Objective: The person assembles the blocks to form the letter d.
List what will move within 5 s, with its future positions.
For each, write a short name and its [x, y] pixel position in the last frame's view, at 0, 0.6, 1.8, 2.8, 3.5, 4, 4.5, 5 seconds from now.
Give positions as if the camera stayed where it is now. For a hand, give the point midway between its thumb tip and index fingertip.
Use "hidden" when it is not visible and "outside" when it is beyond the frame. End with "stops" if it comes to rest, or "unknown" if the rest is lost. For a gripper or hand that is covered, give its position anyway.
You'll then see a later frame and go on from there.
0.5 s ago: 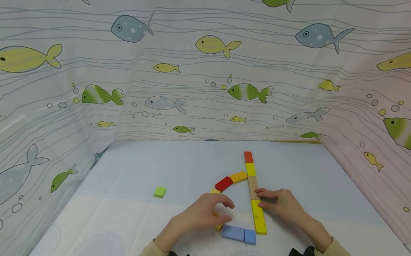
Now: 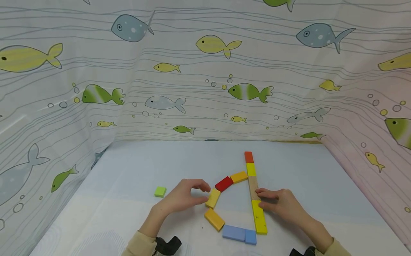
small green square block: [160, 192] [160, 192] [182, 184] [222, 202] [259, 235] [262, 239] stops
left hand: [205, 197] [171, 186] [178, 186] [220, 205] [258, 238] [262, 242] stops

